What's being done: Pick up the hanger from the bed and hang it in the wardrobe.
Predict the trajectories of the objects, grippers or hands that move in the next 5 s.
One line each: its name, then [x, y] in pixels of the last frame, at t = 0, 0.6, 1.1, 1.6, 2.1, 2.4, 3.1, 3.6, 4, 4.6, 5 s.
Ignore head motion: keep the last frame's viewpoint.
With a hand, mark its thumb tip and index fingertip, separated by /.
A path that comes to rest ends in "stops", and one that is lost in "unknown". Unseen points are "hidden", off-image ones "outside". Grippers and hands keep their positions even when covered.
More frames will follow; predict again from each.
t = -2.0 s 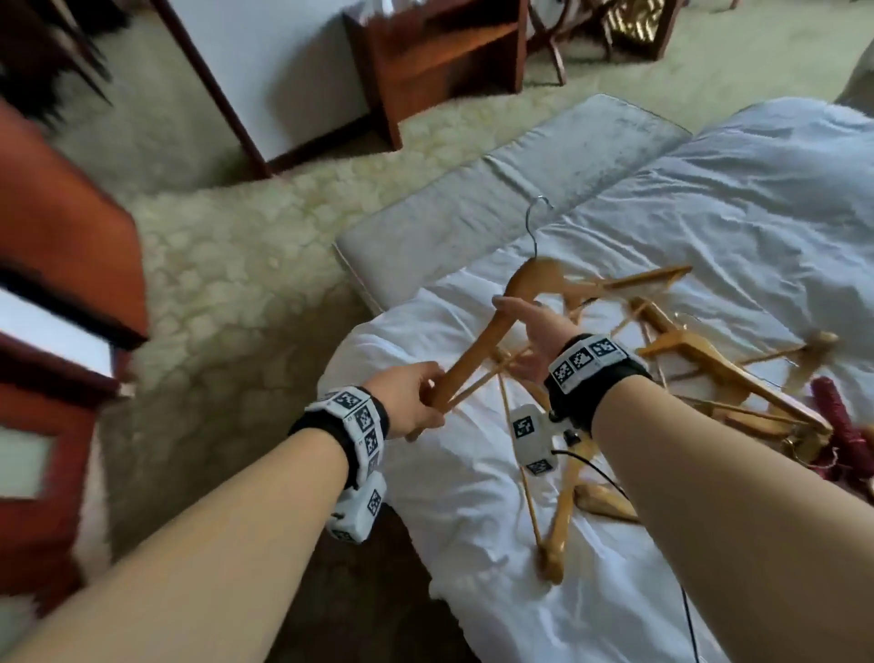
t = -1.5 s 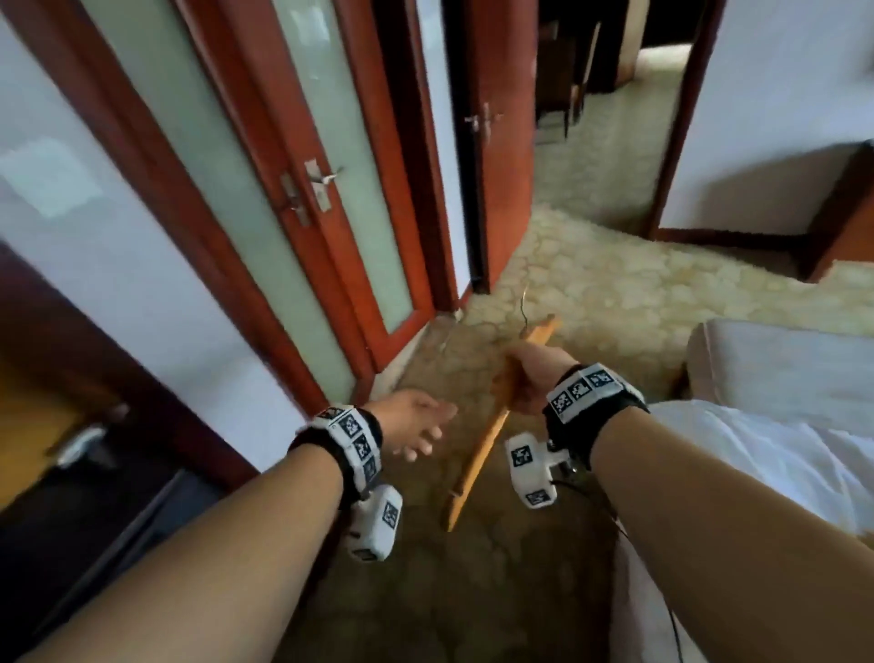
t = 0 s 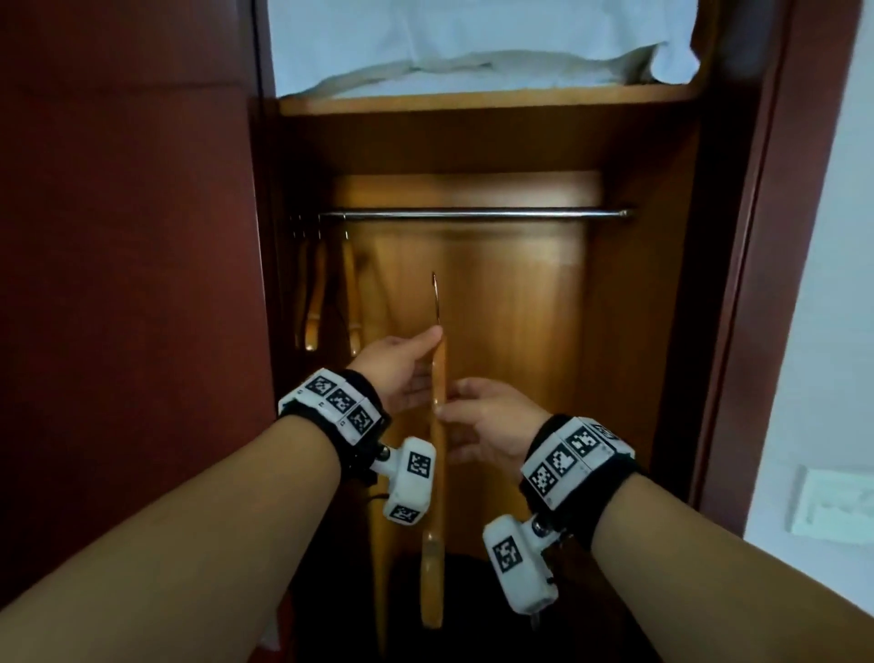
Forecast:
wooden hanger with metal hook: [438, 403] [389, 285] [377, 273] [363, 245] [358, 246] [349, 262] [349, 262] hidden hidden hidden hidden
left hand: [444, 329]/[447, 351] [401, 240]/[407, 252] [389, 223]/[391, 237] [388, 237]/[387, 259] [391, 240]/[388, 261] [387, 234]/[392, 245] [517, 261]/[525, 273] outside outside unknown
right hand: [436, 410]/[431, 399] [384, 278]/[388, 282] [374, 262]/[380, 258] [377, 271]/[376, 279] [374, 281]/[375, 278] [398, 286]/[406, 281] [533, 290]/[528, 294] outside unknown

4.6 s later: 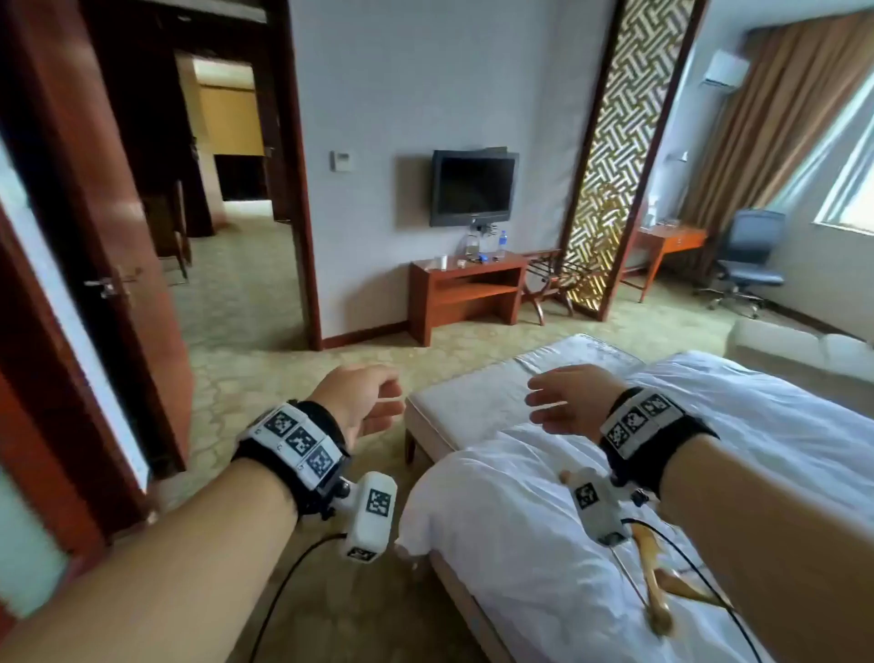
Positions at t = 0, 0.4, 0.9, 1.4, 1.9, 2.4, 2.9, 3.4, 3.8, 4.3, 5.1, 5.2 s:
wooden hanger with metal hook: hidden [617, 446] [617, 446] [617, 446] [617, 446] [617, 446] [617, 446] [628, 458] [639, 447] [652, 445] [622, 462] [623, 462]
left hand: [397, 371]/[402, 381] [651, 419]/[656, 429] [706, 433]/[710, 439] [686, 437]/[692, 443] [661, 464]/[660, 469] [655, 481]/[653, 489] [664, 507]/[651, 497] [643, 507]/[637, 510] [664, 486]/[655, 488] [647, 493]/[650, 491] [647, 517]/[615, 515] [645, 518]/[621, 522]
right hand: [536, 385]/[533, 387] [855, 490]/[846, 493] [858, 513]/[853, 516] [815, 504]/[810, 507] [737, 492]/[733, 495] [713, 508]/[712, 511] [716, 524]/[713, 530] [707, 523]/[705, 530] [702, 505]/[697, 510] [692, 513]/[687, 520] [683, 539]/[682, 548] [686, 542]/[685, 551]

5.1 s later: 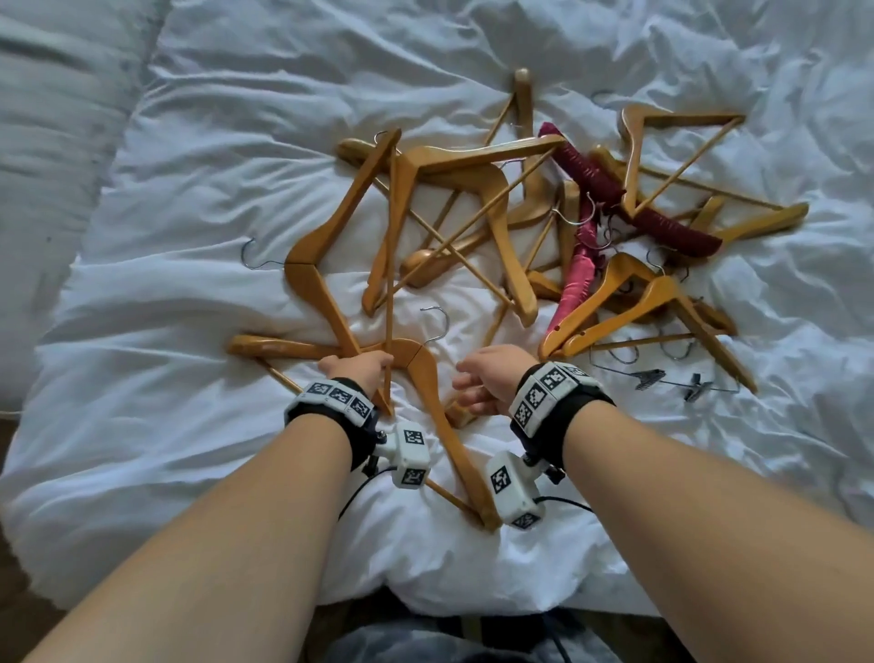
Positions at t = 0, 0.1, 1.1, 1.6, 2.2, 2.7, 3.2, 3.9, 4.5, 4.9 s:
wooden hanger with metal hook: [303, 267] [304, 267] [306, 541] outside hidden hidden hidden hidden hidden hidden
left hand: [396, 353]/[350, 362] [395, 355]/[366, 369] outside outside outside outside unknown
right hand: [462, 366]/[463, 367] [467, 370]/[467, 369] [366, 581]/[375, 578] outside unknown

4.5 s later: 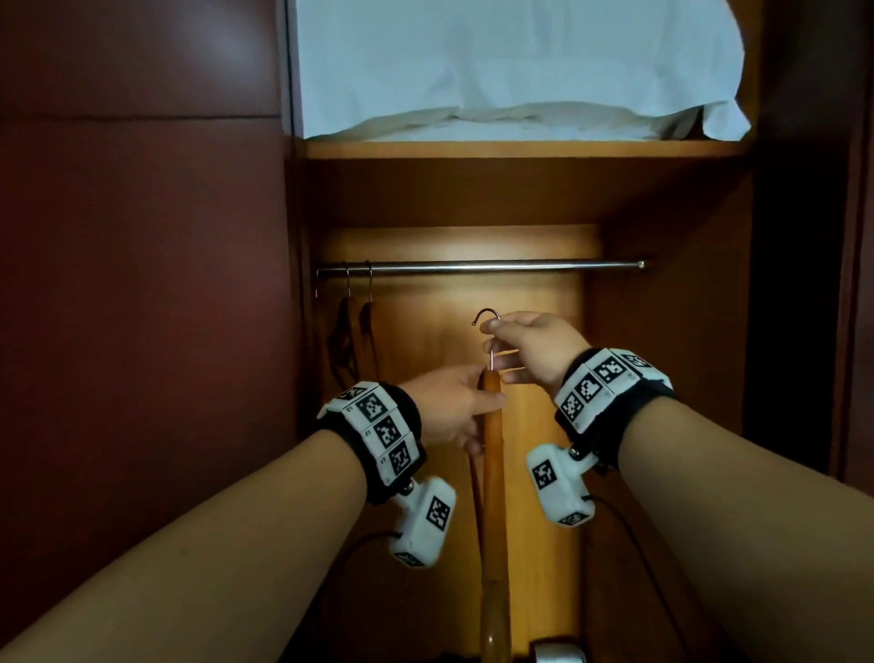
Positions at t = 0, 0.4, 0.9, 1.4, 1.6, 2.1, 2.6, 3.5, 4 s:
wooden hanger with metal hook: [493, 417] [462, 342] [415, 317] [399, 306] [395, 301] [392, 304] [388, 277] hidden hidden
left hand: [505, 401]/[510, 395] [473, 346]/[464, 327] [425, 317]/[400, 294] [407, 318]/[399, 302] [401, 319]/[395, 302] [391, 317]/[395, 325] [429, 297]/[430, 291] outside unknown
right hand: [492, 324]/[483, 333] [457, 270]/[455, 284] [412, 252]/[412, 262] [383, 244]/[390, 258] [380, 247]/[393, 253] [381, 255]/[391, 265] [445, 266]/[444, 277] outside unknown

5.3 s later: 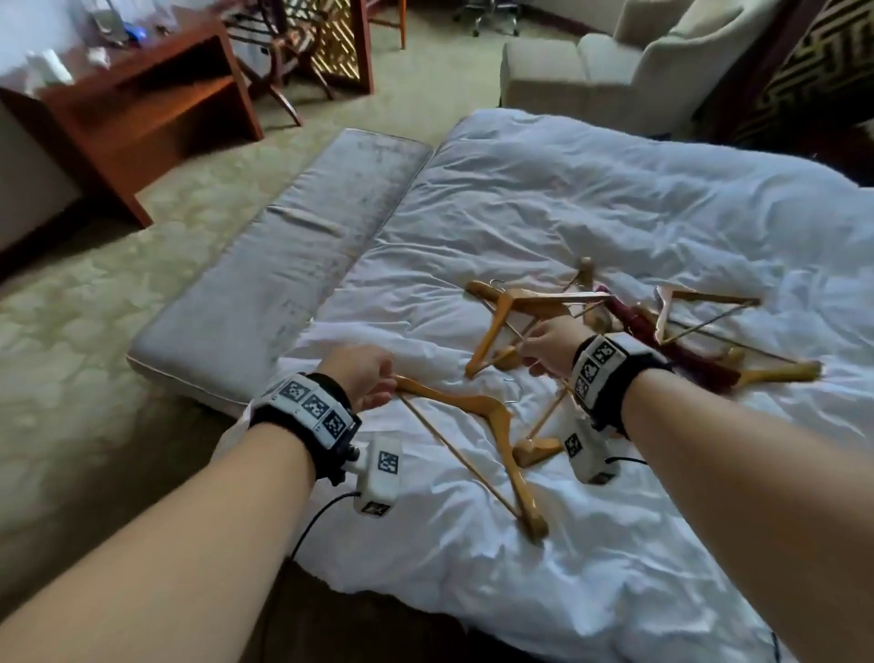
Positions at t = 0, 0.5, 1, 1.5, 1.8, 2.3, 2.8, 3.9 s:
wide-shouldered wooden hanger: [493, 413] [493, 413] [488, 410] [395, 431] [255, 552] outside hidden hidden
left hand: [388, 364]/[398, 362] [422, 411]/[425, 407] [444, 430]/[445, 429] [359, 504]/[355, 498] outside outside unknown
right hand: [520, 348]/[521, 361] [517, 385]/[516, 390] [493, 393]/[497, 403] [402, 404]/[400, 420] [252, 519]/[255, 532] outside unknown

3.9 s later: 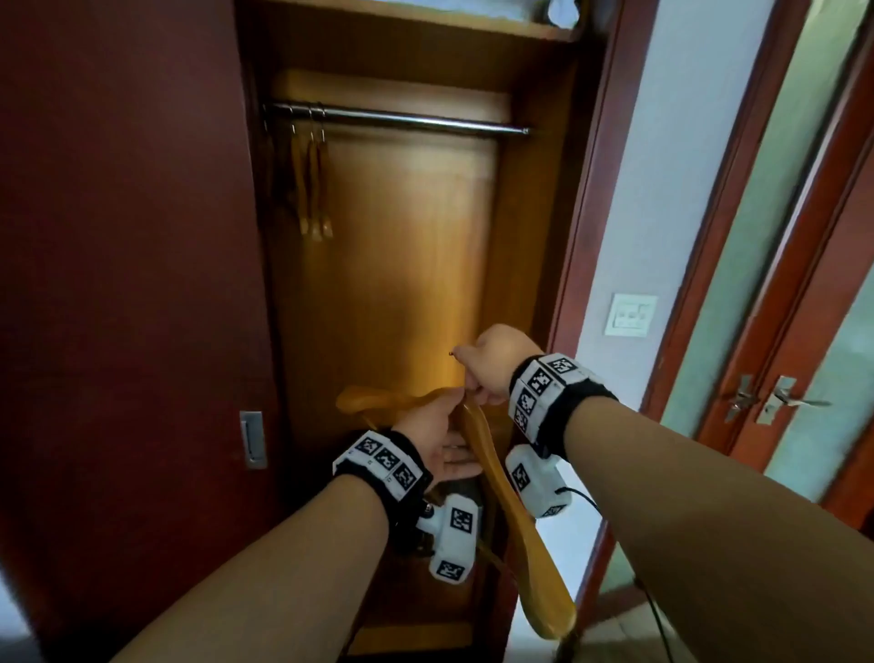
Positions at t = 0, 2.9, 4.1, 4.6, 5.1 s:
wide-shouldered wooden hanger: [471, 416] [349, 155] hidden hidden hidden
left hand: [469, 386]/[477, 414] [334, 108]/[335, 102] [669, 309]/[675, 317] unknown
right hand: [455, 346]/[466, 386] [347, 104]/[348, 106] [692, 326]/[692, 340] unknown

